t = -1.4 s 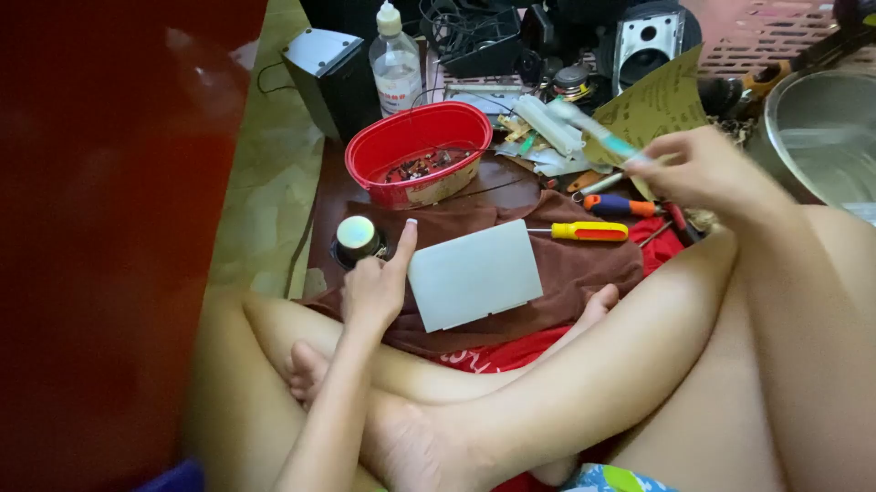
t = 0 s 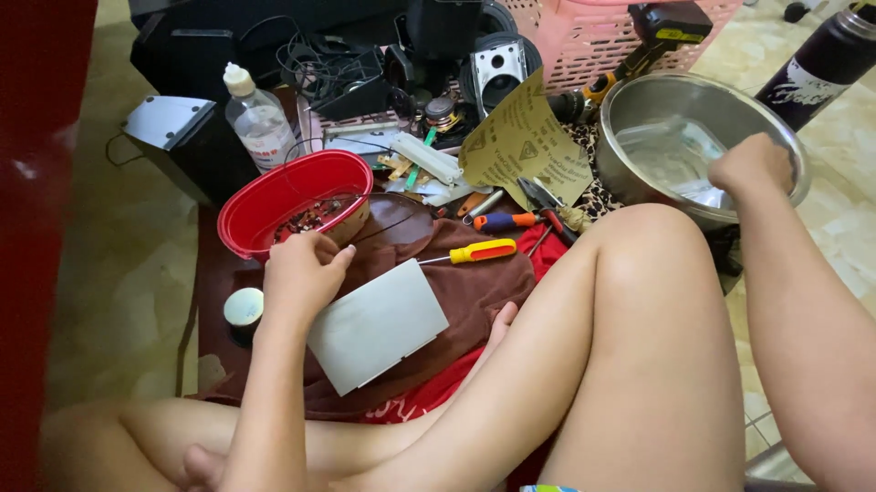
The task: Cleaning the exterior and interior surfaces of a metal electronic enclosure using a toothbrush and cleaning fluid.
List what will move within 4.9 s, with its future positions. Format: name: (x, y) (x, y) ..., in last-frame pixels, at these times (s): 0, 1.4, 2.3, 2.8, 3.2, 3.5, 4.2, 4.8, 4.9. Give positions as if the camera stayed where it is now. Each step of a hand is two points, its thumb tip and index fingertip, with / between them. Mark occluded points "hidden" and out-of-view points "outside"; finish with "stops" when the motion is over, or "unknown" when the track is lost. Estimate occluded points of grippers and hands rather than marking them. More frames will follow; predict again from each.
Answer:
white and teal toothbrush: (709, 195) (426, 258) (382, 287) (379, 295) (373, 307) (372, 296) (348, 306) (366, 306) (365, 337)
light grey box enclosure: (378, 325) (378, 325) (354, 330) (351, 331) (352, 335) (353, 333) (351, 336) (356, 334) (357, 331)
left hand: (345, 254)/(333, 258) (269, 299)/(299, 304) (290, 301)/(297, 305) (287, 302)/(295, 304) (290, 300)/(297, 304) (288, 299)/(297, 302) (257, 289)/(304, 299) (283, 292)/(305, 300) (286, 293)/(305, 301)
right hand: (729, 174)/(741, 173) (458, 249)/(443, 252) (391, 285)/(417, 289) (388, 297)/(413, 296) (383, 300)/(407, 307) (381, 291)/(403, 298) (359, 304)/(381, 302) (378, 307)/(403, 304) (375, 336)/(399, 328)

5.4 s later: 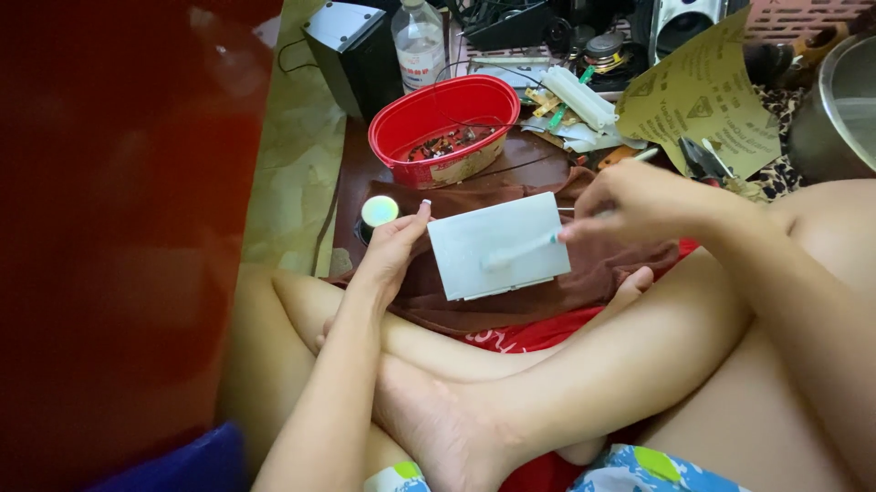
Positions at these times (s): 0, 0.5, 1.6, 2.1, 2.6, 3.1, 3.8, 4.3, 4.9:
white and teal toothbrush: (553, 239) (546, 243) (553, 218) (557, 228) (557, 232) (558, 210) (579, 214) (604, 203) (613, 189)
right hand: (573, 234)/(590, 246) (567, 246)/(588, 255) (572, 217)/(605, 222) (578, 227)/(608, 231) (577, 231)/(610, 242) (577, 213)/(606, 219) (597, 218)/(628, 233) (624, 205)/(661, 225) (633, 194)/(656, 200)

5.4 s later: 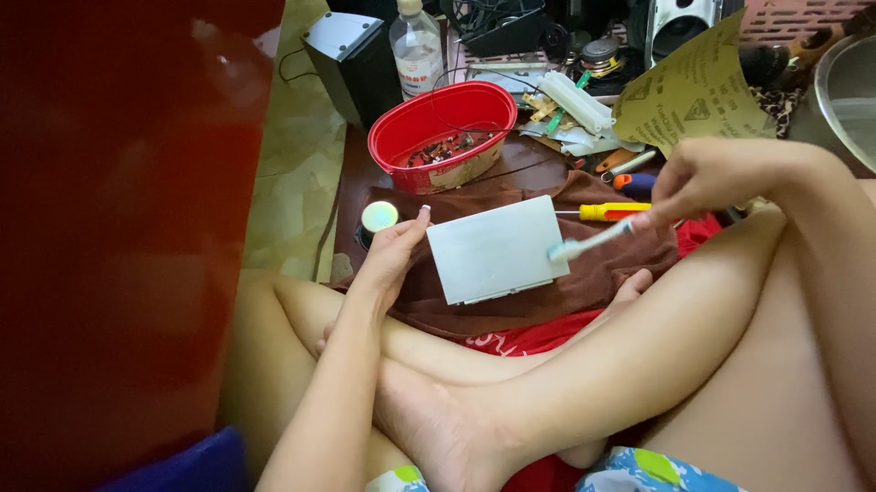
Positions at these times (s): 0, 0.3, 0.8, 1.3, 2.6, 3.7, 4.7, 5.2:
white and teal toothbrush: (624, 225) (579, 246) (561, 254) (589, 197) (591, 212) (600, 212) (637, 166) (633, 148)
light grey box enclosure: (498, 250) (496, 251) (497, 250) (498, 250) (496, 249) (502, 255) (515, 266) (506, 209)
left hand: (423, 212)/(440, 234) (423, 212)/(438, 232) (424, 211)/(439, 232) (425, 210)/(440, 232) (423, 210)/(438, 234) (414, 205)/(441, 239) (528, 214)/(515, 228) (452, 207)/(473, 201)
right hand: (650, 226)/(675, 240) (594, 251)/(642, 260) (581, 257)/(616, 263) (610, 202)/(636, 210) (610, 216)/(645, 218) (622, 213)/(663, 232) (649, 173)/(683, 197) (648, 155)/(682, 175)

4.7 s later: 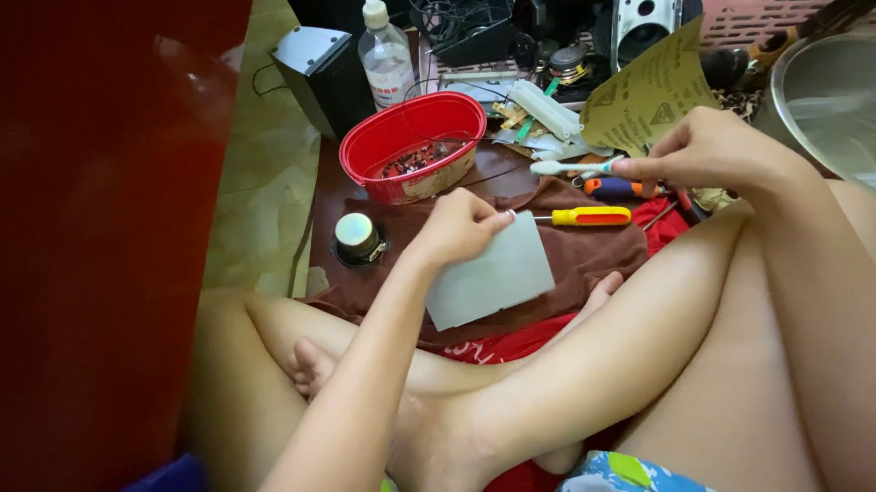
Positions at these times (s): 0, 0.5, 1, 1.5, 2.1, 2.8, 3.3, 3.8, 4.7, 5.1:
white and teal toothbrush: (606, 167) (602, 150) (565, 153) (551, 183) (544, 183) (542, 178) (545, 179) (546, 174) (525, 179) (562, 182)
light grey box enclosure: (493, 269) (481, 213) (489, 232) (494, 227) (474, 232) stops
left hand: (504, 218)/(492, 231) (428, 213)/(450, 206) (428, 236)/(454, 235) (445, 245)/(454, 239) (444, 248)/(457, 254) stops
right hand: (618, 173)/(652, 196) (616, 156)/(650, 174) (585, 159)/(614, 192) (571, 189)/(590, 214) (567, 192)/(577, 198) (561, 185)/(584, 208) (565, 186)/(580, 199) (565, 181)/(592, 201) (545, 187)/(557, 199) (583, 189)/(598, 203)

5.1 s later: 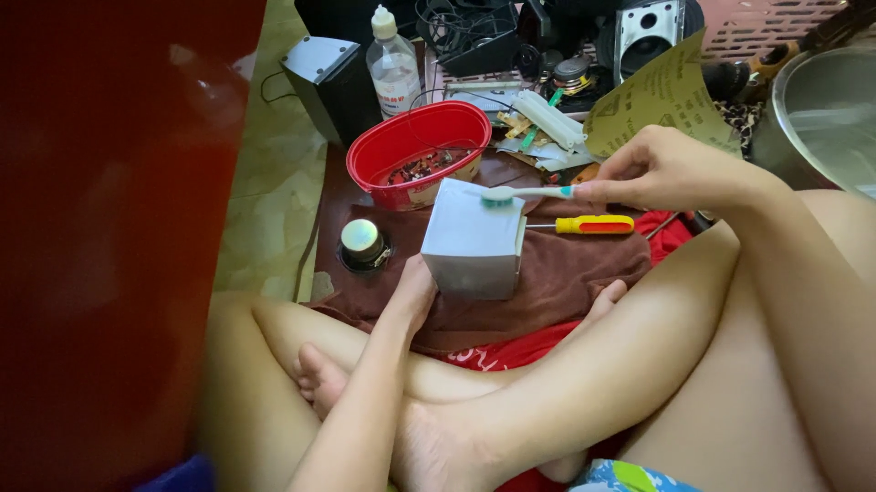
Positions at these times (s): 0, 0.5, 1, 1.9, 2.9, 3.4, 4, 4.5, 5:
white and teal toothbrush: (565, 191) (584, 193) (591, 194) (546, 208) (521, 201) (506, 217) (573, 173) (583, 205) (582, 206)
right hand: (586, 198)/(602, 212) (603, 200)/(620, 210) (610, 203)/(629, 223) (570, 212)/(582, 222) (541, 209)/(564, 226) (524, 217)/(549, 230) (603, 192)/(609, 207) (622, 199)/(607, 198) (616, 204)/(612, 208)

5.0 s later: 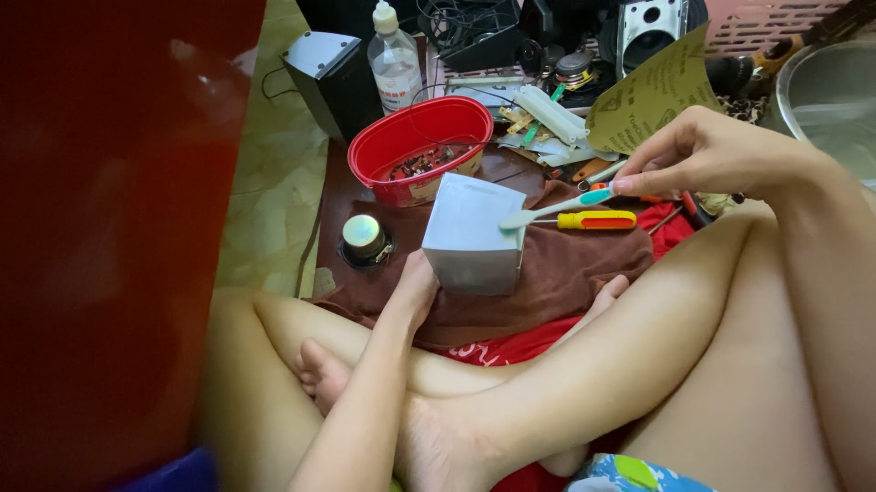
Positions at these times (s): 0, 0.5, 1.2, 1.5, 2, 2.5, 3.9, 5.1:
white and teal toothbrush: (587, 200) (549, 205) (540, 197) (580, 191) (589, 191) (598, 153) (592, 133) (486, 237)
light grey box enclosure: (474, 234) (473, 233) (475, 233) (477, 234) (475, 233) (474, 233) (500, 219) (468, 248)
left hand: (446, 245)/(461, 252) (446, 245)/(461, 252) (448, 244)/(462, 251) (448, 243)/(462, 250) (447, 244)/(461, 251) (444, 244)/(459, 248) (515, 266)/(455, 181) (450, 323)/(412, 243)
right hand: (622, 198)/(617, 202) (584, 205)/(586, 210) (578, 190)/(576, 191) (617, 192)/(611, 194) (628, 188)/(622, 185) (635, 155)/(637, 156) (622, 137)/(629, 141) (510, 232)/(511, 230)

